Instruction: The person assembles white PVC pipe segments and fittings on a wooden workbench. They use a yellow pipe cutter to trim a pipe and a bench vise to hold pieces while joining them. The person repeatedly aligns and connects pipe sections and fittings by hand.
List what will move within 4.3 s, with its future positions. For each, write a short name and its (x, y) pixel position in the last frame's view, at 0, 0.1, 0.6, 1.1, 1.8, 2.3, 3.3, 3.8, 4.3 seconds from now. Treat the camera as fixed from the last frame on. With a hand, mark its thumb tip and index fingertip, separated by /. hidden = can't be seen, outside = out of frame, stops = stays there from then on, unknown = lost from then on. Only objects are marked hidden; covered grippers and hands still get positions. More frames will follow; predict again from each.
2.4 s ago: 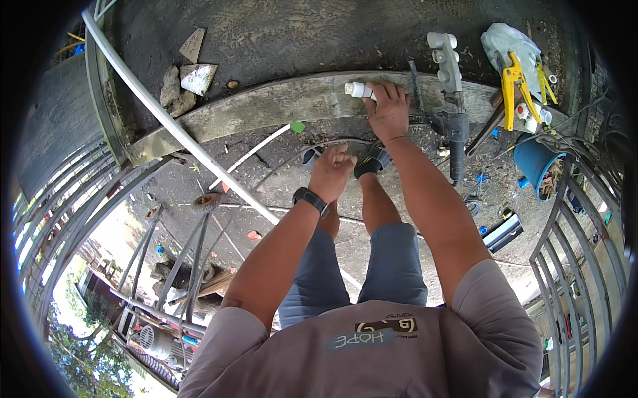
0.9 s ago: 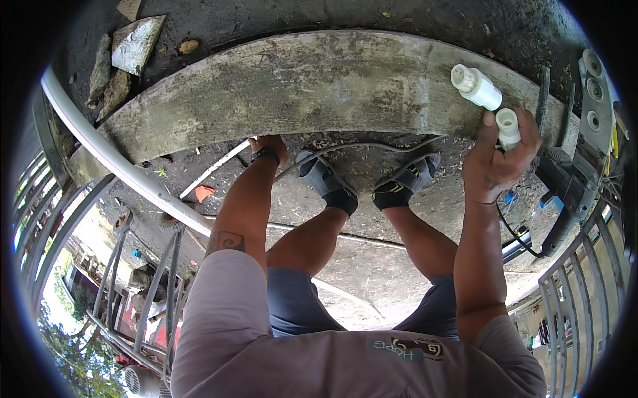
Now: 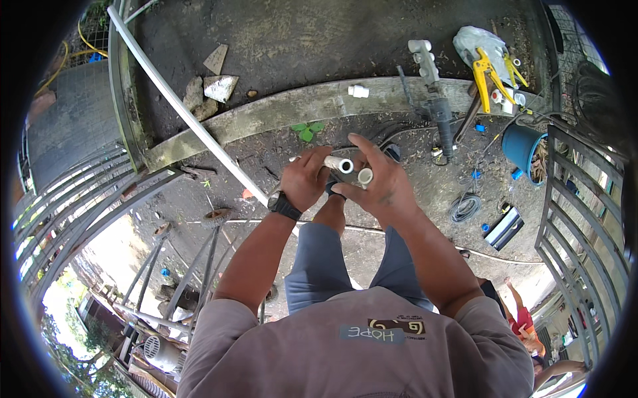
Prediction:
short white PVC pipe: (321, 161) (349, 162) (400, 84) (404, 73) (343, 50) (349, 39) (363, 38) (313, 63) (321, 88)
white threaded pipe fitting: (366, 177) (382, 175) (471, 59) (467, 62) (464, 64) (461, 62) (465, 83) (476, 48) (449, 69)
left hand: (324, 169)/(330, 151) (343, 166)/(351, 147) (406, 90)/(410, 54) (429, 78)/(414, 55) (416, 55)/(415, 35) (409, 44)/(407, 24) (392, 42)/(373, 36) (379, 55)/(362, 48) (380, 75)/(364, 73)
right hand: (344, 182)/(351, 144) (358, 170)/(374, 128) (450, 49)/(459, 34) (491, 50)/(491, 43) (457, 43)/(445, 38) (445, 39)/(442, 36) (447, 73)/(457, 66) (483, 35)/(474, 36) (447, 57)/(445, 57)

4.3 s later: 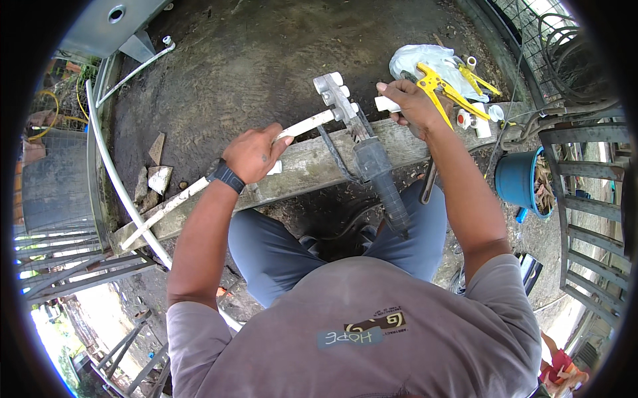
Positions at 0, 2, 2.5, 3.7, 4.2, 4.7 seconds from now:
white threaded pipe fitting: (388, 103) (365, 104) stops
left hand: (290, 138)/(276, 141) (308, 133)/(302, 128) (310, 132)/(303, 125) (307, 121)/(286, 144) (308, 122)/(291, 139) (309, 122)/(295, 131)
right hand: (376, 86)/(381, 92) (372, 105)/(365, 93) (370, 100)/(364, 96) (369, 105)/(365, 101) (367, 101)/(368, 112) (362, 97)/(373, 111)

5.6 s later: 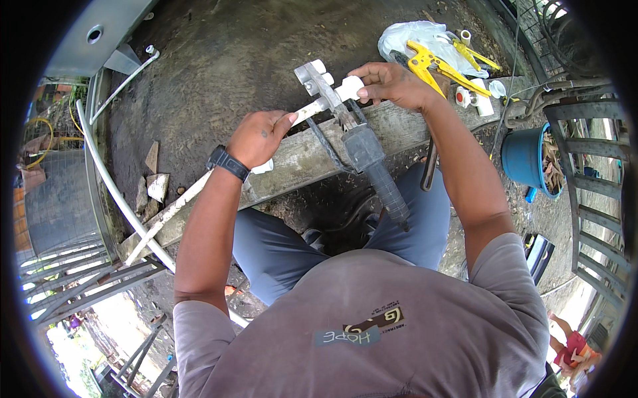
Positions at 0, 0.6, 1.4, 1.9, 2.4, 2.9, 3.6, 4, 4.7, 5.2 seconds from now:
left hand: (294, 116)/(286, 125) (295, 116)/(289, 121) (296, 117)/(289, 120) (295, 117)/(289, 120) (295, 117)/(289, 121) (286, 130)/(285, 125) stops
right hand: (357, 95)/(349, 80) (347, 83)/(364, 97) (355, 91)/(348, 86) (351, 89)/(352, 93) (352, 91)/(348, 90) (356, 95)/(345, 80) (357, 95)/(346, 80) (356, 95)/(346, 81) (357, 99)/(344, 78) (353, 87)/(350, 88)

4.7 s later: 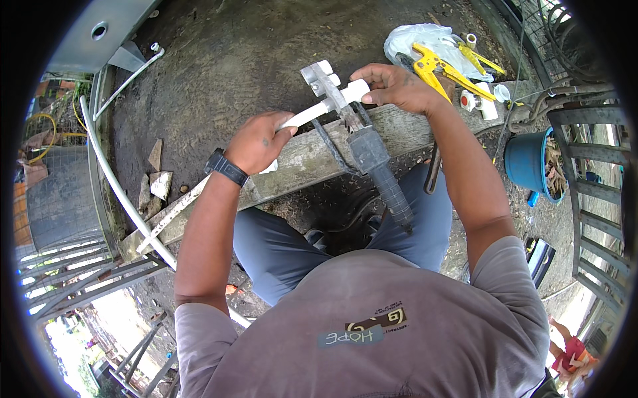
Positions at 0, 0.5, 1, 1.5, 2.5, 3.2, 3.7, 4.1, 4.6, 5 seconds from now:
short white PVC pipe: (227, 161) (227, 165) (227, 164) (222, 173) (211, 188) (202, 196) (199, 192) (196, 196) (197, 196) (182, 173)
white threaded pipe fitting: (356, 91) (358, 90) (356, 90) (357, 91) (370, 77) (336, 99) (331, 106) (327, 113) (324, 113) (314, 97)
left hand: (293, 129)/(293, 118) (292, 132)/(290, 120) (291, 132)/(291, 117) (288, 136)/(283, 126) (271, 149)/(265, 130) (265, 158)/(261, 133) (262, 161)/(258, 136) (259, 165)/(256, 140) (259, 166)/(256, 140) (236, 153)/(234, 124)
right hand: (363, 100)/(350, 79) (359, 88)/(355, 89) (361, 97)/(351, 79) (355, 81)/(360, 89) (379, 84)/(366, 61) (351, 116)/(336, 82) (348, 119)/(334, 89) (343, 126)/(332, 97) (337, 127)/(326, 98) (335, 133)/(317, 71)

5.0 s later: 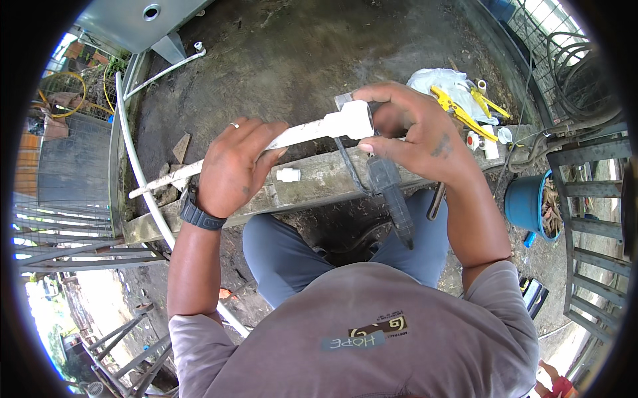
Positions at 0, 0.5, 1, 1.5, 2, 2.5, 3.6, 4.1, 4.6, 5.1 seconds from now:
short white PVC pipe: (225, 159) (229, 108) (216, 89) (215, 134) (217, 181) (218, 187) (221, 192) (223, 193) (230, 200) (248, 202)
white threaded pipe fitting: (351, 119) (299, 116) (239, 128) (361, 91) (354, 125) (348, 130) (346, 138) (345, 139) (353, 155) (374, 177)
left hand: (276, 153)/(280, 129) (255, 123)/(263, 101) (239, 125)/(230, 97) (283, 122)/(295, 94) (297, 158)/(302, 132) (292, 163)/(296, 138) (291, 171)/(292, 147) (293, 172)/(295, 147) (300, 185)/(304, 160) (330, 198)/(327, 177)
right hand: (364, 149)/(357, 99) (307, 146)/(293, 97) (254, 154)/(227, 105) (365, 115)/(366, 80) (358, 140)/(351, 114) (351, 145)/(343, 118) (360, 151)/(350, 121) (359, 151)/(350, 122) (369, 168)/(361, 137) (387, 193)/(383, 162)

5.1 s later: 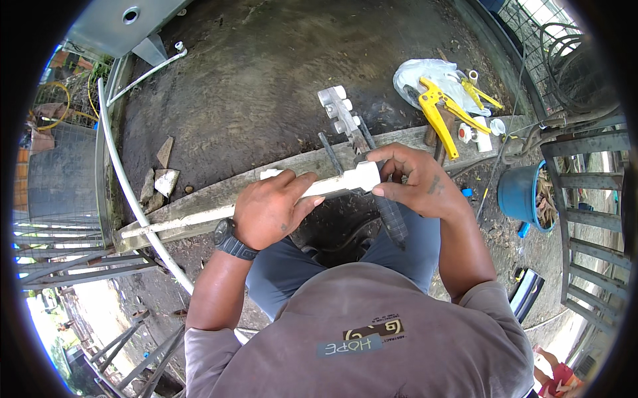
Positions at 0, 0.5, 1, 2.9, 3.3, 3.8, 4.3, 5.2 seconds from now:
white threaded pipe fitting: (362, 177) (368, 176) (366, 171) (365, 173) (365, 169) (354, 160) (330, 158) (328, 141)
small yellow pipe cutter: (478, 95) (478, 95) (478, 95) (478, 95) (478, 95) (478, 95) (472, 90) (541, 96)
left hand: (316, 201)/(312, 178) (326, 194)/(315, 179) (327, 189)/(312, 181) (321, 193)/(308, 177) (320, 190)/(307, 175) (314, 184)/(302, 168) (296, 186)/(285, 177) (293, 175)/(278, 173)
right hand: (377, 194)/(371, 161) (379, 191)/(375, 161) (378, 185)/(373, 156) (383, 156)/(373, 155) (382, 152)/(374, 155) (403, 130)/(402, 122) (466, 92)/(481, 86) (517, 102)/(502, 78)

